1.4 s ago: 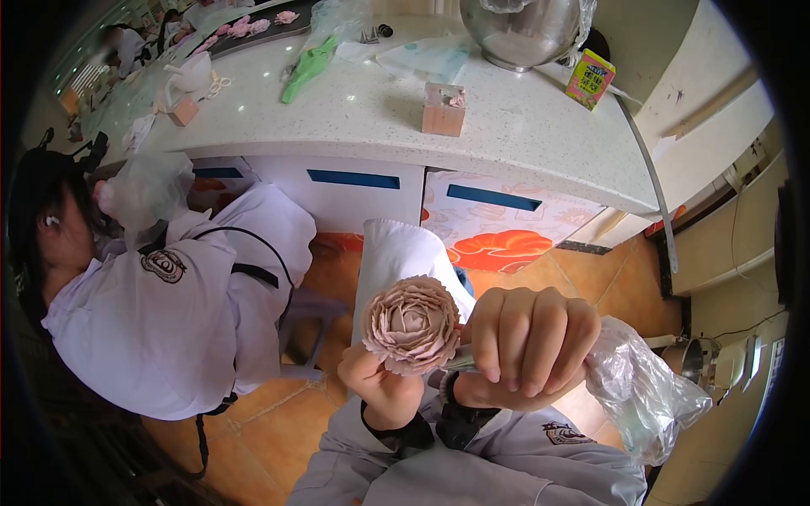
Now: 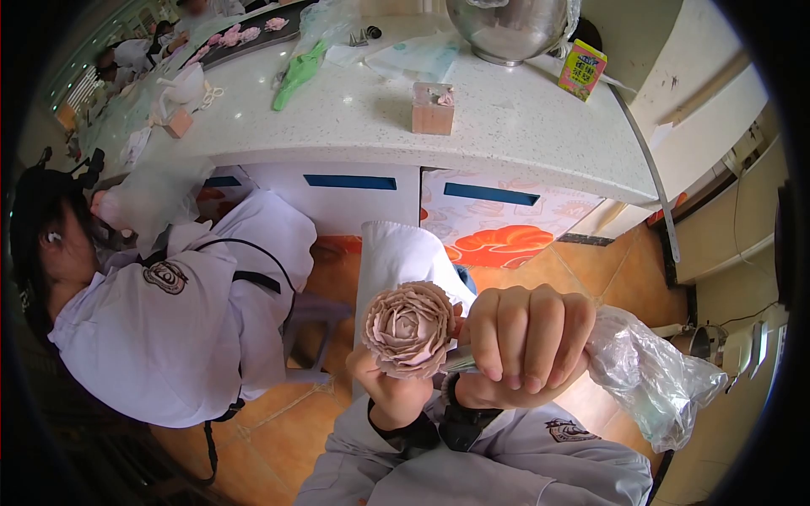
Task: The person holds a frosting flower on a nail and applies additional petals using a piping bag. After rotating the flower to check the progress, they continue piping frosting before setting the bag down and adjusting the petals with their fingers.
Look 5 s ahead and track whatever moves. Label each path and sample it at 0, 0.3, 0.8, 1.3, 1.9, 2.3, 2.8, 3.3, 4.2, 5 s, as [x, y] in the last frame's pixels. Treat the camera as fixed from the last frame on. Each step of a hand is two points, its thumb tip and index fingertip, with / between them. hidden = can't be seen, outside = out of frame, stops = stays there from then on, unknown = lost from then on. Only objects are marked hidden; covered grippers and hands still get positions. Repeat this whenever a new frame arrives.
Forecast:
pink frosting flower on a nail: [409, 329] [409, 330] [409, 333] [409, 336] [407, 340] [406, 346] [402, 354] [403, 360] [341, 327] [350, 328]
clear piping bag with metal tip: [607, 354] [609, 353] [611, 353] [611, 348] [613, 345] [614, 344] [617, 351] [619, 361] [569, 345] [545, 318]
left hand: [412, 342]/[414, 305] [410, 344]/[412, 302] [390, 354]/[415, 306] [381, 345]/[419, 308] [362, 345]/[418, 305] [362, 352]/[418, 315] [388, 352]/[400, 323] [398, 345]/[411, 331] [355, 317]/[341, 292] [357, 313]/[349, 294]
right hand: [570, 335]/[554, 373] [571, 333]/[556, 371] [578, 339]/[562, 373] [524, 387]/[560, 365] [509, 408]/[566, 360] [505, 412]/[568, 359] [508, 412]/[573, 364] [563, 378]/[575, 376] [475, 363]/[472, 305] [485, 354]/[477, 300]

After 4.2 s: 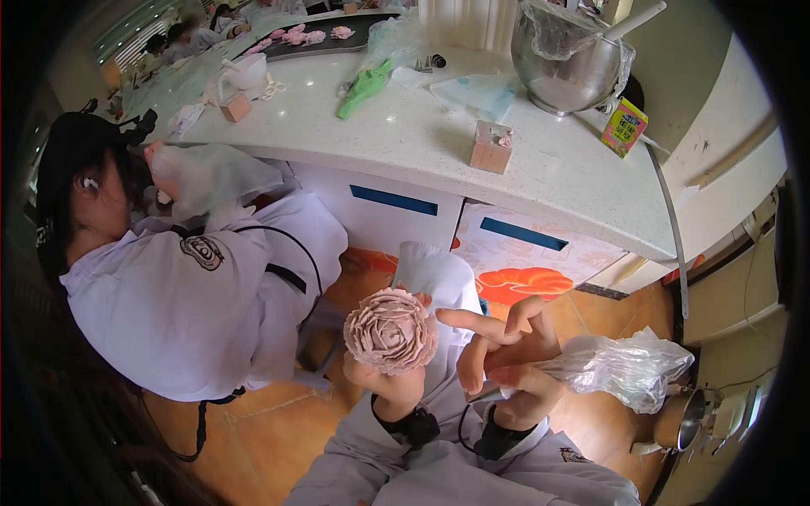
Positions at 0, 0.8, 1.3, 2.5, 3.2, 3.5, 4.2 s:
pink frosting flower on a nail: [390, 330] [398, 332] [387, 293] [381, 294] [402, 290] [430, 311] [430, 342]
clear piping bag with metal tip: [590, 368] [573, 343] [564, 350] [552, 386] [579, 383] [593, 376] [581, 365]
left hand: [405, 323]/[395, 298] [408, 320]/[402, 301] [396, 307]/[398, 291] [403, 311]/[397, 291] [415, 313]/[425, 302] [444, 341]/[444, 309] [423, 345]/[417, 309]
right hand: [508, 377]/[514, 325] [518, 370]/[518, 321] [507, 357]/[511, 307] [474, 370]/[487, 337] [578, 378]/[561, 383] [574, 394]/[564, 390] [602, 320]/[591, 351]

